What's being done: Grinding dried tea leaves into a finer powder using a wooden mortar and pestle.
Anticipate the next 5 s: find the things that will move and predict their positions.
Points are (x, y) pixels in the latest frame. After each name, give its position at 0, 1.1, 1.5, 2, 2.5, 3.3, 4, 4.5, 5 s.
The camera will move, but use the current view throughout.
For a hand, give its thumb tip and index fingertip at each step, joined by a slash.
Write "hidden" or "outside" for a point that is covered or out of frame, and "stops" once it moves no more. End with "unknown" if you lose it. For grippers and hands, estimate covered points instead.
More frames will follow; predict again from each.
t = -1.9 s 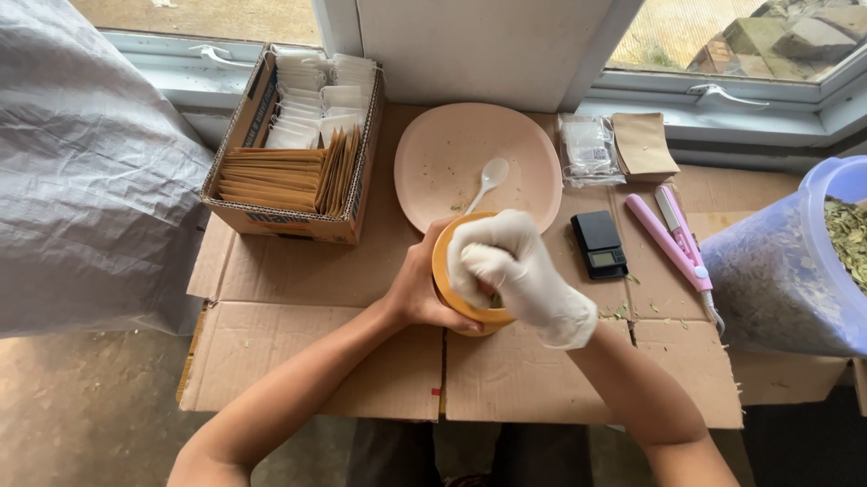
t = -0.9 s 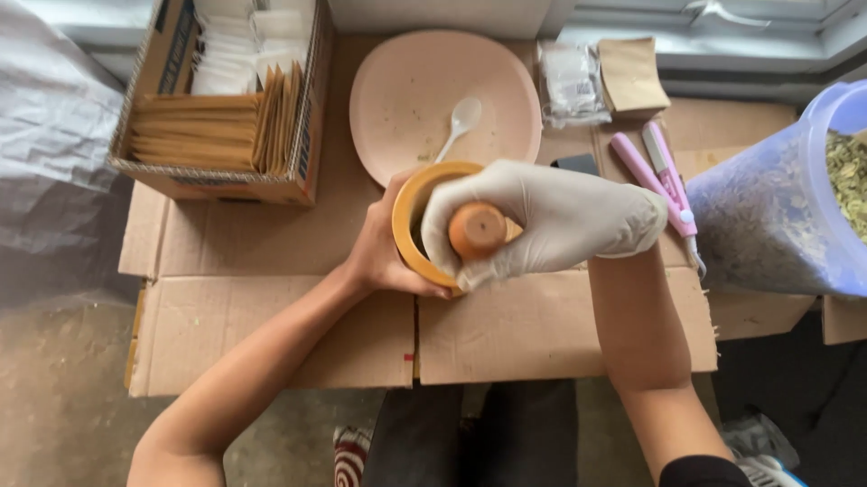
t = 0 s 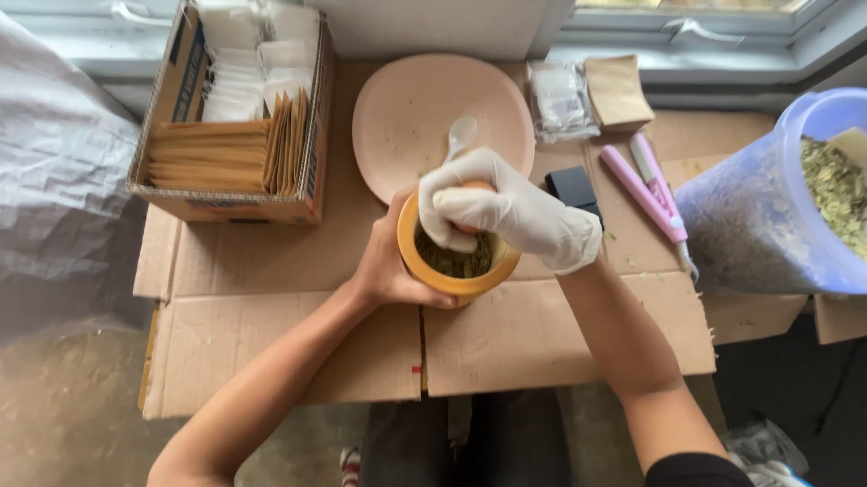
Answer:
wooden pestle: (470, 216) (468, 221) (478, 232) (476, 244) (475, 240) (474, 225) (488, 271) (491, 255) (459, 227)
right hand: (422, 207)/(437, 244) (422, 178)/(472, 229) (454, 157)/(483, 222) (438, 198)/(470, 252) (440, 208)/(469, 255) (449, 161)/(457, 209) (488, 220)/(483, 271) (487, 209)/(493, 265) (441, 183)/(454, 224)

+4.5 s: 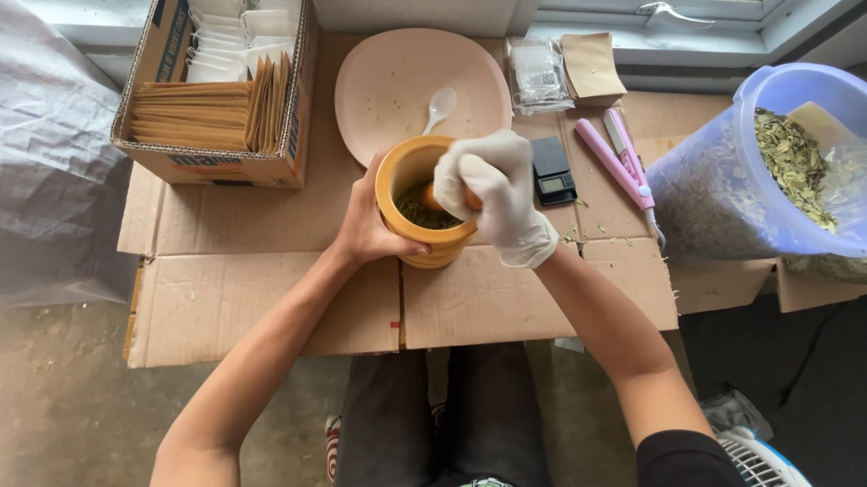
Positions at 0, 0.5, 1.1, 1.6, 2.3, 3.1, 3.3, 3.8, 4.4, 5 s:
wooden mortar: (431, 199) (427, 197) (429, 196) (427, 198) (424, 198) (417, 191) (418, 191) (417, 188) stops
wooden pestle: (455, 198) (428, 175) (439, 165) (445, 179) (437, 181) (422, 188) (429, 188) (433, 185) (424, 166) (427, 163)
left hand: (435, 252)/(415, 143) (431, 251)/(410, 141) (434, 251)/(411, 143) (420, 249)/(412, 145) (423, 250)/(407, 140) (424, 250)/(401, 138) (424, 253)/(400, 139) (426, 250)/(397, 137) (338, 210)/(306, 130) (279, 160)/(331, 94)
right hand: (449, 151)/(458, 209) (410, 131)/(423, 172) (404, 130)/(415, 170) (426, 128)/(447, 161) (419, 127)/(442, 177) (383, 170)/(411, 211) (387, 174)/(432, 210) (394, 171)/(436, 208) (404, 138)/(424, 181) (395, 130)/(436, 182)

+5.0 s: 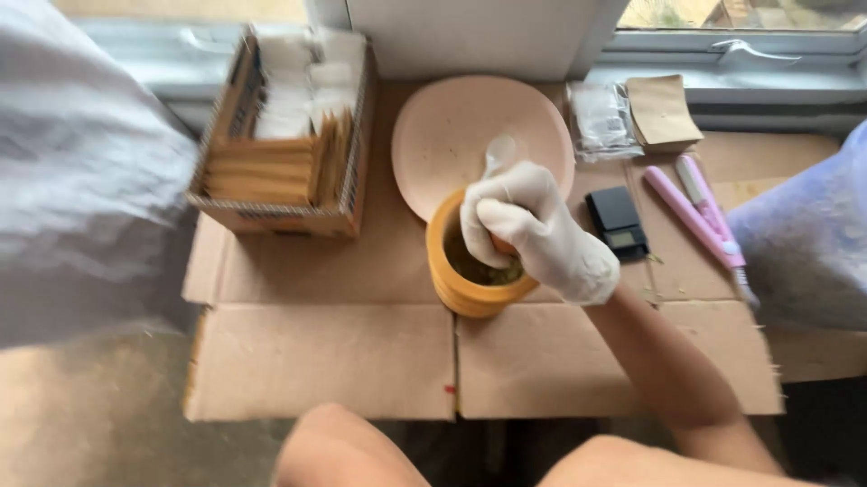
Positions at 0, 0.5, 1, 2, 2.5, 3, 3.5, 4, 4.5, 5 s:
wooden pestle: (499, 243) (499, 241) (507, 225) (505, 225) (493, 229) (521, 249) (515, 240) (506, 236) (503, 248) (507, 235)
left hand: (361, 300)/(414, 203) (402, 344)/(434, 211) (440, 302)/(448, 169) (491, 309)/(459, 189) (489, 302)/(458, 195) (495, 296)/(454, 185) (496, 302)/(453, 186) (496, 301)/(455, 187) stops
right hand: (465, 210)/(505, 262) (456, 215)/(497, 264) (514, 159)/(503, 204) (508, 164)/(511, 217) (469, 181)/(486, 211) (467, 232)/(487, 253) (473, 218)/(499, 242) (463, 228)/(488, 245) (459, 236)/(483, 255) (467, 199)/(480, 225)

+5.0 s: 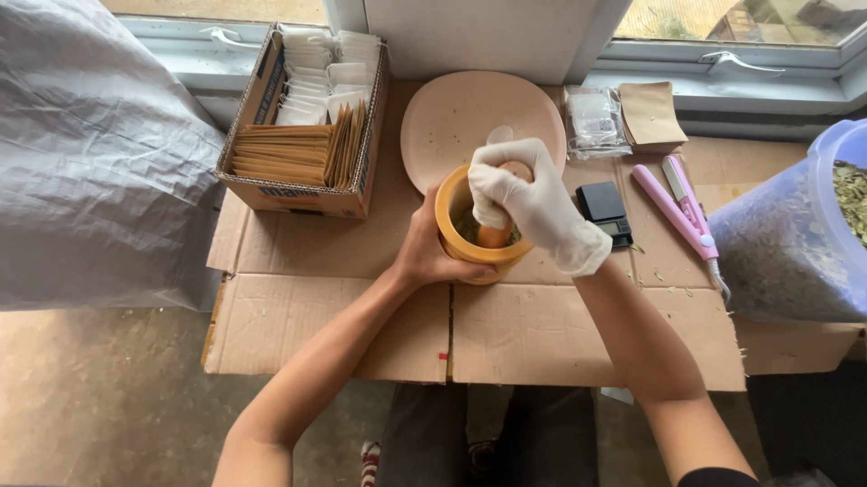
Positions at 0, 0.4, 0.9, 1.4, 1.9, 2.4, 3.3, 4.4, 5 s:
left hand: (495, 271)/(461, 173) (495, 267)/(461, 173) (502, 268)/(460, 171) (511, 268)/(464, 174) (511, 271)/(461, 173) (510, 272)/(460, 174) (506, 278)/(463, 174) (509, 282)/(465, 175) (499, 279)/(468, 177)
right hand: (468, 172)/(479, 196) (473, 162)/(481, 187) (469, 171)/(481, 196) (486, 156)/(494, 182) (472, 171)/(482, 200) (476, 166)/(486, 195) (481, 165)/(491, 184) (466, 203)/(497, 220) (495, 168)/(512, 196)

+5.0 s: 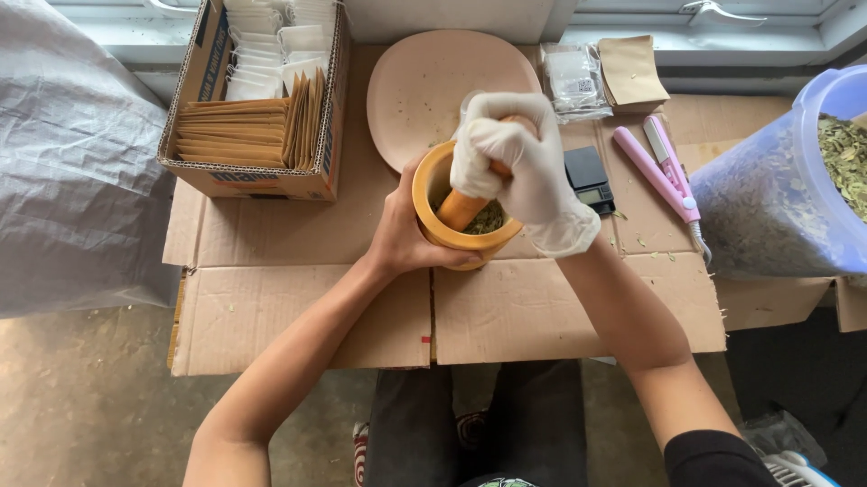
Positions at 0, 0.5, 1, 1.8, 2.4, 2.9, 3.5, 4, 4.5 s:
wooden mortar: (466, 203) (465, 204) (478, 215) (480, 220) (466, 204) (472, 229) stops
wooden pestle: (482, 180) (481, 180) (480, 200) (538, 202) (499, 216) (506, 217) (510, 238) (501, 216) (479, 197)
left hand: (478, 256)/(440, 147) (478, 259)/(436, 146) (491, 272)/(439, 155) (492, 271)/(435, 172) (488, 254)/(428, 155) (490, 287)/(440, 177) (488, 291)/(437, 180) (486, 289)/(435, 178) (485, 289)/(439, 185)
right hand: (467, 137)/(488, 167) (447, 160)/(468, 182) (432, 190)/(461, 214) (519, 186)/(540, 215) (478, 204)/(489, 227) (495, 173)/(518, 199) (481, 214)/(507, 253) (478, 181)/(499, 215) (437, 155)/(461, 181)

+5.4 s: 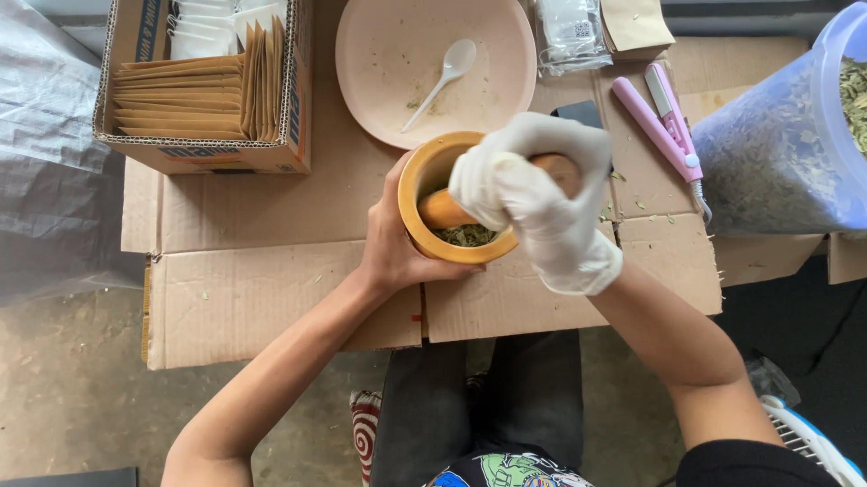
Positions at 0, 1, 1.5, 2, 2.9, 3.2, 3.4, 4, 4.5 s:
wooden mortar: (461, 199) (461, 200) (464, 198) (448, 191) (455, 184) (452, 185) stops
wooden pestle: (496, 193) (485, 177) (488, 168) (466, 175) (482, 161) (481, 186) (465, 153) (455, 172) (453, 161)
left hand: (481, 266)/(418, 145) (480, 269)/(414, 142) (478, 264)/(416, 138) (472, 259)/(404, 128) (473, 252)/(425, 129) (472, 252)/(421, 127) (470, 250)/(419, 126) (470, 246)/(417, 121) (467, 240)/(412, 123)
right hand: (469, 154)/(490, 203) (453, 154)/(482, 187) (462, 113)/(482, 145) (426, 148)/(454, 179) (464, 131)/(494, 166) (437, 177)/(470, 206) (432, 127)/(473, 158) (406, 168)/(432, 181) (422, 120)/(454, 147)

